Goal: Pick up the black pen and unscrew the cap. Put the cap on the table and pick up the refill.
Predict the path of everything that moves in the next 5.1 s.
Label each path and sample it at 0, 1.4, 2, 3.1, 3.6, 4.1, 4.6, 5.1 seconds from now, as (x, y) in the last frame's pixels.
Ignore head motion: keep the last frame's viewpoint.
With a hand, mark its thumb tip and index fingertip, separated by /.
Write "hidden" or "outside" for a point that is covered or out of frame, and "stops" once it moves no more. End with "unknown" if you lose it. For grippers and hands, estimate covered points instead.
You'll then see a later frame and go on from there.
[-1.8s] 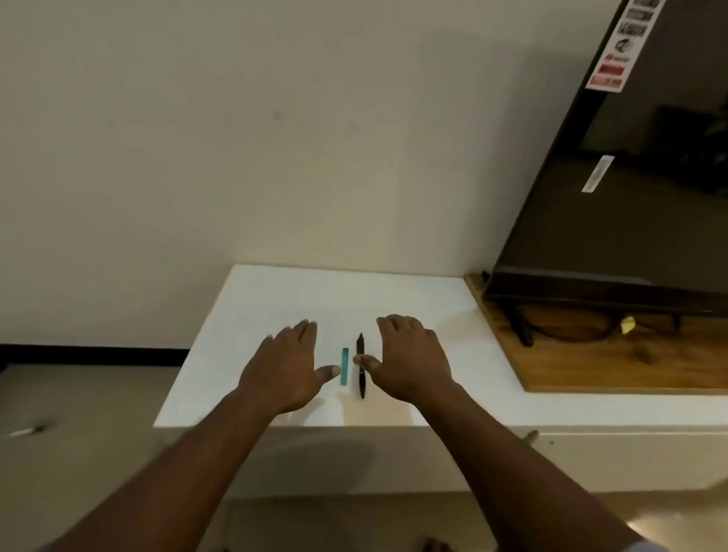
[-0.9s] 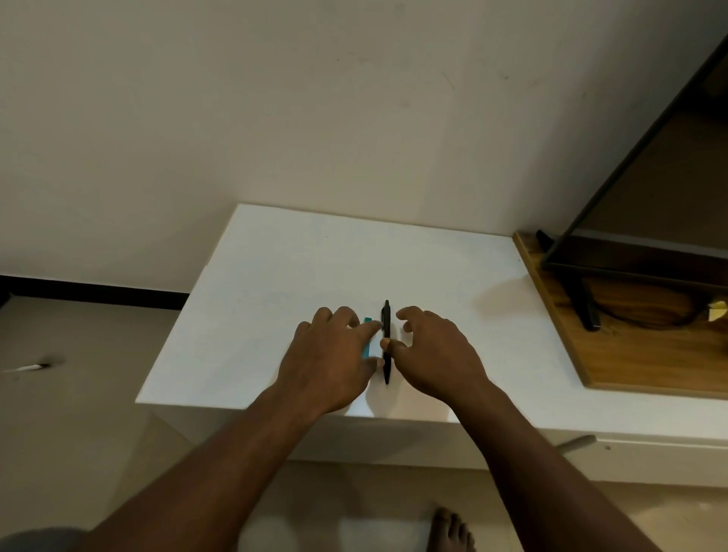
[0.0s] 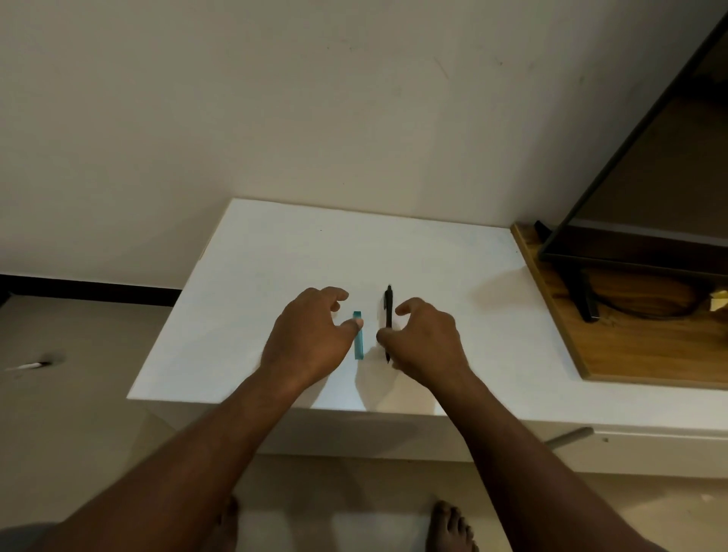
black mechanical pencil: (388, 323) (353, 302) (357, 305) (360, 311) (351, 304) (358, 309) stops
small black pencil cap: hidden hidden hidden hidden (445, 272) (431, 310) (430, 313) (429, 317)
left hand: (359, 314)/(344, 286) (369, 299)/(365, 286) (373, 302)/(369, 290) (373, 306)/(373, 310) (355, 304)/(349, 318) (363, 311)/(360, 319) stops
right hand: (379, 331)/(396, 307) (401, 274)/(399, 289) (405, 276)/(404, 294) (405, 282)/(403, 300) (454, 262)/(444, 278) (442, 302)/(438, 310) (440, 313)/(436, 315) (446, 289)/(444, 288)

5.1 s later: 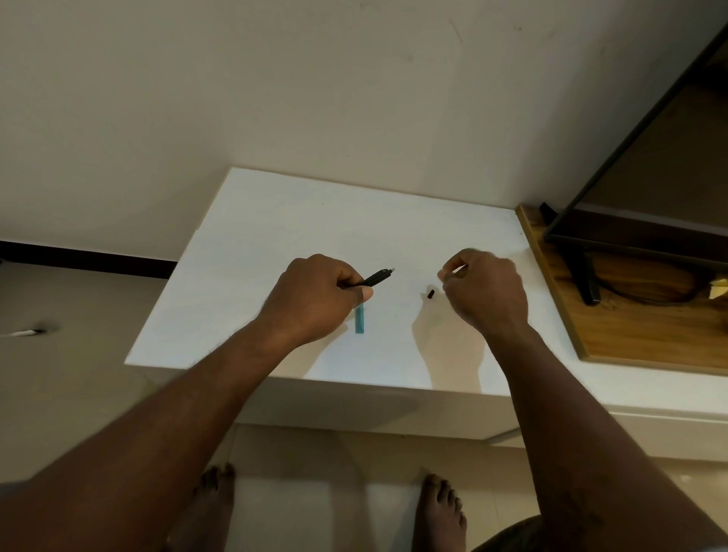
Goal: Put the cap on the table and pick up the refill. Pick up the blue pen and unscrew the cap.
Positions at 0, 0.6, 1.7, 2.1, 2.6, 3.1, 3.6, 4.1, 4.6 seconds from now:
black mechanical pencil: (358, 285) (370, 287) (364, 286) (359, 285) (358, 285) (352, 281) (364, 297) (386, 306) (400, 319)
tiny pencil eraser plug: (392, 270) (400, 271) (426, 273) (415, 290) (421, 289) hidden hidden hidden hidden
left hand: (366, 284)/(363, 292) (373, 284)/(370, 286) (364, 286)/(361, 296) (364, 285)/(359, 296) (364, 286)/(358, 296) (360, 275)/(353, 275) (370, 271)/(359, 291) (371, 276)/(366, 294) (370, 311)/(370, 286)
right hand: (451, 266)/(449, 266) (403, 259)/(403, 270) (431, 264)/(436, 276) (421, 287)/(423, 287) (449, 246)/(442, 245) (378, 299)/(386, 302) (360, 299)/(371, 299) (376, 312)/(387, 308) (395, 323)/(406, 322)

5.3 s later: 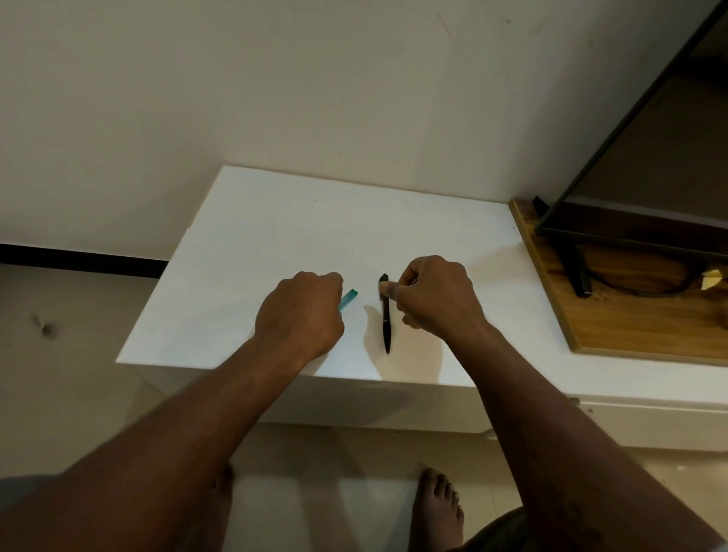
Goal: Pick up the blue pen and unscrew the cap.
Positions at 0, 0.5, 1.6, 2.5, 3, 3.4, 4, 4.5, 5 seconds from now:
translucent teal lead case: (346, 300) (367, 293) (366, 265) (352, 266) (354, 269) (346, 262) (347, 262) (347, 259) (353, 264)
small teal case cap: (354, 293) (377, 277) hidden hidden hidden hidden (409, 285) hidden hidden
left hand: (330, 304)/(330, 297) (360, 290)/(364, 283) (361, 268)/(360, 269) (359, 268)/(359, 239) (358, 271)/(361, 247) (348, 261)/(349, 242) (353, 260)/(350, 245) (348, 264)/(346, 257) (353, 269)/(350, 260)
right hand: (385, 283)/(403, 294) (383, 264)/(385, 274) (420, 245)/(412, 256) (385, 262)/(369, 276) (386, 266)/(368, 278) (381, 264)/(367, 271) (383, 262)/(376, 269) (395, 251)/(397, 257) (393, 250)/(396, 257)

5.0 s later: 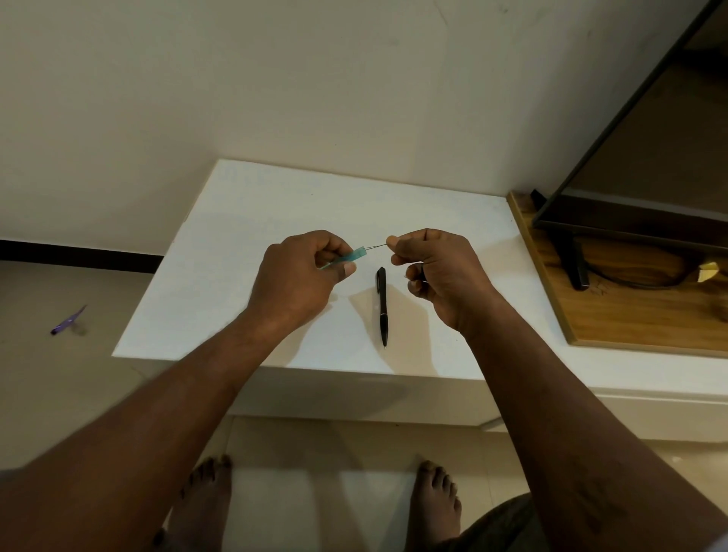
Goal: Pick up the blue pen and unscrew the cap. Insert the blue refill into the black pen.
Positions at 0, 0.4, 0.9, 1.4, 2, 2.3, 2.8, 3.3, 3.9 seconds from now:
black mechanical pencil: (383, 306) (383, 306) (383, 306) (383, 306) (388, 281) (363, 262) (364, 258) (363, 255) (375, 263)
translucent teal lead case: (349, 256) (346, 260) (345, 266) (351, 283) (350, 287) (349, 289) stops
thin pencil lead: (377, 246) (374, 247) (380, 241) (387, 247) (404, 245) (405, 241) (401, 240) stops
left hand: (349, 262)/(347, 252) (353, 267)/(350, 257) (346, 271)/(340, 267) (358, 284)/(339, 271) (378, 291)/(360, 301) (348, 265)/(336, 267) (348, 256)/(341, 255) (349, 252)/(342, 251) (365, 264)/(359, 262)
right hand: (389, 243)/(393, 249) (387, 240)/(394, 250) (397, 231)/(401, 244) (405, 238)/(407, 251) (421, 235)/(427, 249) (423, 232)/(426, 246) (420, 233)/(423, 246) (417, 232)/(420, 246) (409, 234)/(413, 247)

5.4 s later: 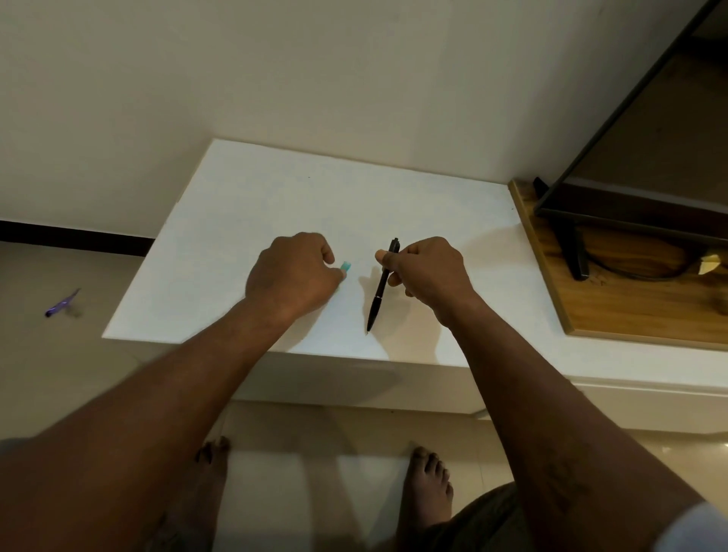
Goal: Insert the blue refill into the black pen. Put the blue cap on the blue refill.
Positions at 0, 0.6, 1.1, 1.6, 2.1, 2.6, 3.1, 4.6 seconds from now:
translucent teal lead case: (345, 270) (335, 274) (335, 268) (363, 236) (373, 238) (374, 241) (374, 243) (367, 239)
left hand: (343, 267)/(328, 260) (335, 280)/(316, 285) (338, 272)/(318, 280) (355, 249)/(354, 255) (369, 247)/(365, 255) (369, 239)/(369, 248) (372, 242)/(372, 248) (369, 238)/(371, 236)
right hand: (381, 252)/(390, 276) (372, 259)/(389, 276) (397, 259)/(382, 239) (406, 222)/(401, 208) (393, 217)/(391, 213) (395, 213)/(397, 208) (393, 213)/(395, 210) (403, 229)/(384, 209)

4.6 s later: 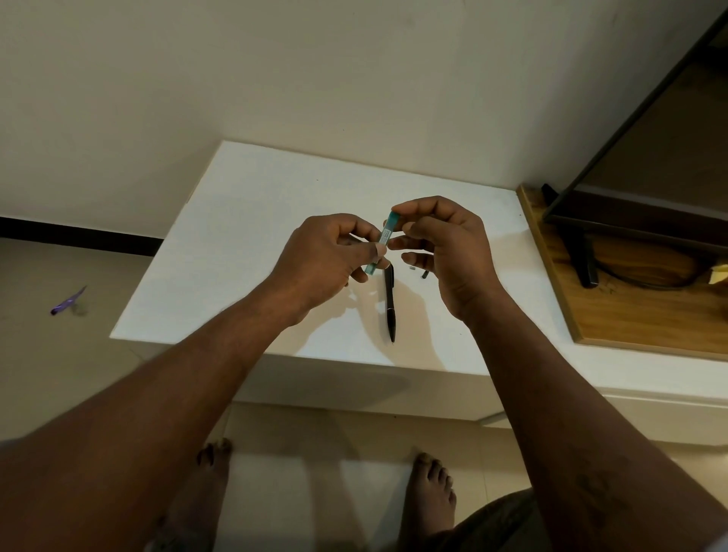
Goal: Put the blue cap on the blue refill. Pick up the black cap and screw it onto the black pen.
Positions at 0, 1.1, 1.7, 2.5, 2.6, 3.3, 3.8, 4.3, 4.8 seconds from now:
black mechanical pencil: (390, 303) (390, 303) (390, 303) (390, 303) (390, 303) (389, 301) (375, 259) (364, 238) (359, 242)
translucent teal lead case: (381, 245) (390, 238) (383, 245) (335, 269) (332, 274) (323, 280) (322, 287) (321, 295) (321, 295)
small teal case cap: (394, 217) (403, 210) (394, 221) (341, 247) (338, 255) (326, 260) hidden hidden hidden
left hand: (379, 243)/(381, 241) (380, 252)/(380, 253) (378, 259)/(376, 260) (344, 282)/(320, 283) (341, 287)/(312, 286) (334, 287)/(303, 289) (357, 259)/(352, 260) (371, 221)/(368, 230) (370, 219)/(366, 227)
right hand: (413, 234)/(395, 213) (405, 223)/(409, 202) (402, 221)/(397, 214) (388, 265)/(398, 269) (384, 275)/(397, 274) (377, 299)/(398, 274) (374, 258)/(389, 235) (367, 237)/(379, 217) (384, 229)/(389, 197)

